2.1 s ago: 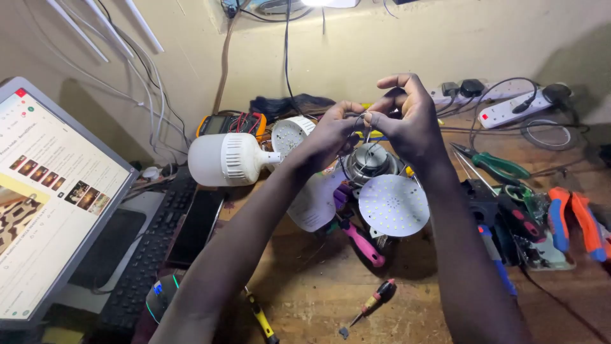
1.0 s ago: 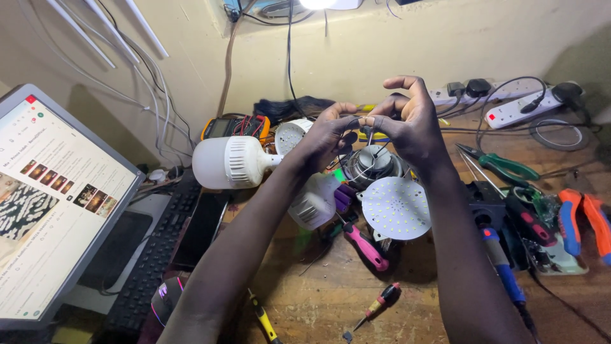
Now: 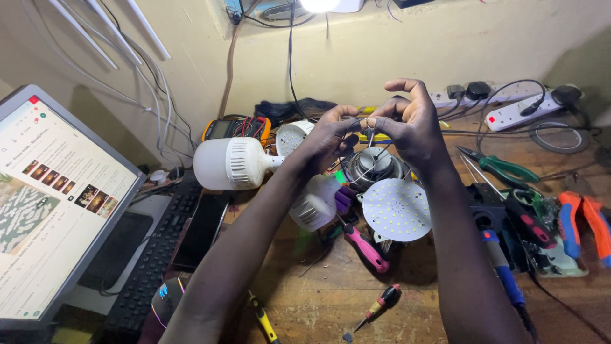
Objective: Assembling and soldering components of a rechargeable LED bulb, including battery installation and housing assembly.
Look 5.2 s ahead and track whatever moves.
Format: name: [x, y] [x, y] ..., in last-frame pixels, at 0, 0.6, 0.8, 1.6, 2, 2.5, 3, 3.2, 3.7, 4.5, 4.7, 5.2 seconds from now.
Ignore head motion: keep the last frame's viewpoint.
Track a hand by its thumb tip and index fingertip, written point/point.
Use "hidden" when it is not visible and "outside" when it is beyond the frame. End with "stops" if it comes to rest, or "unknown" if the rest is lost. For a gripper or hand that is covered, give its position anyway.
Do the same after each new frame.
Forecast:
open white bulb housing with wires: [315, 204] [315, 204] [316, 206] [316, 214] [306, 206] [290, 197] [296, 185] [303, 186] [294, 205] [276, 205] [283, 215] [293, 234]
thin black lead wire: [381, 149] [384, 146] [389, 138] [370, 150] [408, 145] hidden hidden hidden hidden hidden hidden hidden
left hand: [367, 122]/[357, 110] [366, 118]/[354, 108] [351, 111]/[345, 109] [344, 197]/[338, 173] [312, 177]/[299, 137] [277, 177]/[284, 163] [279, 189]/[283, 185] [287, 189]/[289, 188] [233, 188]/[232, 177] [307, 241]/[307, 231] [293, 218]/[295, 212] [291, 219]/[296, 214]
right hand: [367, 125]/[384, 88] [378, 122]/[390, 90] [427, 114]/[431, 94] [343, 174]/[340, 165] [430, 141]/[431, 135] [427, 135]/[494, 123] [322, 220]/[325, 188] [296, 236]/[294, 193] [326, 209]/[323, 213] [316, 231]/[313, 220] [321, 226]/[319, 221] [334, 228]/[328, 218]

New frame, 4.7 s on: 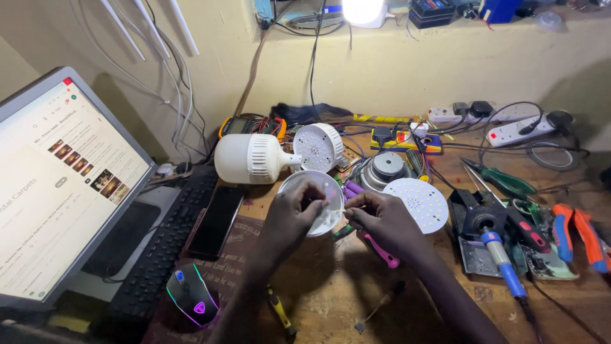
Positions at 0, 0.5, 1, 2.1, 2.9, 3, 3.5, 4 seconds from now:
open white bulb housing with wires: [314, 201] [325, 217] [321, 206] [317, 201] [354, 198] [352, 195] [349, 190] [352, 194]
flat round white LED board: [416, 205] [416, 205] [409, 202] [419, 193] [419, 193] [419, 193] [412, 179] [407, 205]
purple three-cell battery pack: [352, 190] [352, 190] [352, 190] [353, 172] [386, 159] [386, 159] [393, 152] [399, 153]
left hand: [325, 203]/[327, 198] [323, 204]/[331, 198] [314, 189]/[319, 183] [299, 183]/[303, 176] [361, 169]/[363, 157] [357, 168]/[363, 155] [366, 158]/[368, 156] [388, 166]/[409, 144]
right hand: [348, 214]/[345, 209] [359, 216]/[354, 207] [390, 197]/[418, 174] [353, 191]/[359, 155] [389, 170]/[380, 145] [390, 169]/[378, 146] [397, 169]/[411, 142] [392, 200]/[408, 175]

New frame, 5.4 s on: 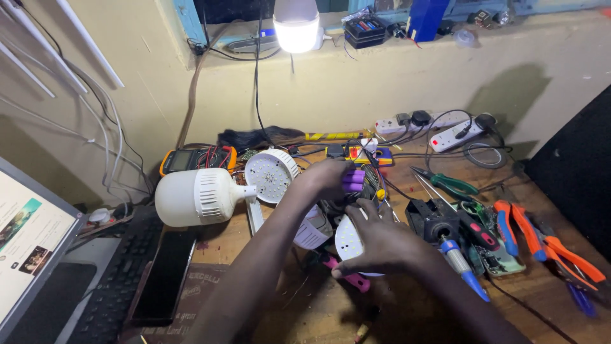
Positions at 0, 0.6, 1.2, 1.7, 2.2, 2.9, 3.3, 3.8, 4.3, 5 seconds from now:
open white bulb housing with wires: [313, 227] [311, 227] [310, 224] [311, 226] [302, 239] [294, 260] [287, 278] [278, 281] [274, 284] [272, 283]
flat round white LED board: [355, 244] [354, 229] [443, 173] [447, 186] stops
purple three-cell battery pack: [353, 181] [351, 178] [351, 177] [351, 180] [346, 195] [343, 212] [338, 225] [327, 228] stops
transformer with square metal base plate: [367, 246] [367, 246] [367, 246] [358, 229] [381, 226] [391, 239] [390, 240] [384, 244] [378, 252] [365, 269]
round metal speaker: [347, 202] [347, 202] [347, 202] [347, 202] [344, 219] [346, 235] [339, 253] [328, 256] stops
left hand: [344, 200]/[359, 179] [344, 196]/[359, 176] [344, 201]/[358, 178] [351, 207]/[357, 182] [338, 221]/[348, 196] [332, 233]/[336, 220] [339, 258]/[324, 228] [314, 212]/[306, 202] [300, 236]/[306, 225] [305, 223]/[300, 208]
right hand: [331, 272]/[347, 213] [337, 254]/[352, 206] [411, 175]/[443, 145] [343, 252]/[365, 202] [368, 240]/[391, 203] [377, 260]/[401, 219] [374, 254]/[396, 218] [374, 249]/[392, 216] [354, 245]/[354, 239] [383, 190]/[388, 199]

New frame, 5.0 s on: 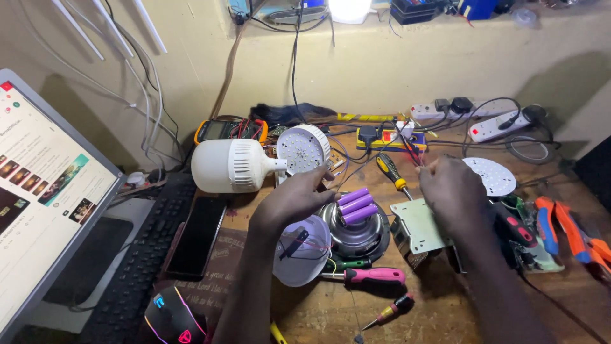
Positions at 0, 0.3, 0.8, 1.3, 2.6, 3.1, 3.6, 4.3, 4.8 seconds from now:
open white bulb housing with wires: [302, 251] [300, 254] [298, 254] [314, 254] [309, 261] [312, 260] stops
left hand: [339, 196]/[333, 182] [332, 221]/[339, 200] [327, 218]/[334, 205] [316, 242]/[319, 238] [334, 216]/[335, 213] [345, 218]/[344, 215] [345, 223]/[347, 218] [341, 227]/[345, 223] [350, 228]/[348, 227]
right hand: [420, 172]/[423, 183] [391, 186]/[381, 189] [347, 229]/[359, 190] [364, 221]/[371, 183] [362, 217]/[358, 182] [368, 217]/[350, 177] [369, 222]/[353, 184] [459, 218]/[459, 182] [500, 265]/[472, 226]

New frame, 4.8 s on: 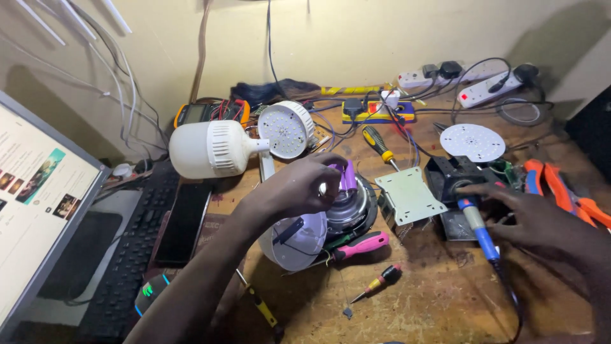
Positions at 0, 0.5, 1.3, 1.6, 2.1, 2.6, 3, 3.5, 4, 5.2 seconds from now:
open white bulb housing with wires: [295, 239] [308, 249] [314, 246] [319, 243] stops
blue soldering iron: [477, 226] [536, 203] [454, 220] [449, 206] [455, 196] [458, 188] [456, 182] [454, 181] [443, 182] [419, 119]
left hand: [331, 202]/[328, 201] [339, 199]/[340, 199] [339, 190]/[336, 185] [336, 186]/[341, 183] [346, 188]/[346, 188] [346, 186]/[345, 187] [345, 188]/[342, 188] [342, 192]/[344, 193] [343, 192]/[342, 192] [348, 184]/[344, 182]
right hand: [487, 229]/[459, 192] [522, 221]/[503, 197] [411, 221]/[419, 217] [402, 206]/[409, 205] [404, 197]/[410, 197] [406, 191]/[410, 192] [409, 190]/[413, 190] [408, 188]/[411, 189] [400, 190]/[403, 190] [383, 141]/[380, 145]

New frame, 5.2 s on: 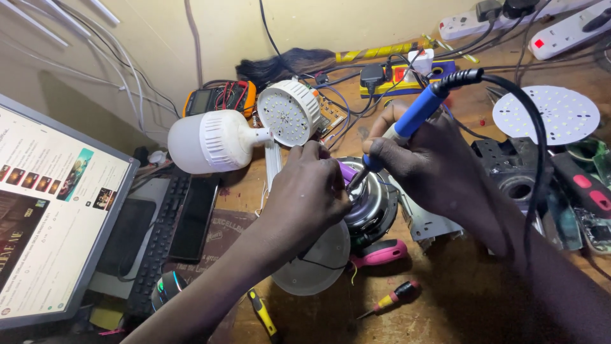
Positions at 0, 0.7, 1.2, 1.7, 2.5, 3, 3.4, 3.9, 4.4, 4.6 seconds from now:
purple three-cell battery pack: [347, 173] [347, 173] [347, 173] [347, 173] [347, 173] [347, 173] [331, 176] [326, 178] [331, 175] [335, 177]
blue soldering iron: [405, 126] [404, 116] [408, 115] [424, 104] [440, 107] [441, 110] [403, 123] [363, 157] stops
left hand: [340, 193]/[337, 189] [341, 191]/[335, 192] [342, 193]/[334, 193] [343, 191]/[336, 190] [343, 189]/[334, 184] [316, 173]/[305, 166] [328, 178]/[317, 170] [325, 180]/[322, 171] [330, 185]/[326, 159] [323, 182]/[329, 163]
right hand: [372, 146]/[373, 149] [371, 140]/[376, 151] [376, 142]/[379, 150] [386, 125]/[385, 134] [398, 127]/[399, 132] [401, 126]/[403, 129] [368, 127]/[374, 109] [345, 165]/[343, 136] [343, 178]/[344, 133] [356, 177]/[345, 135]

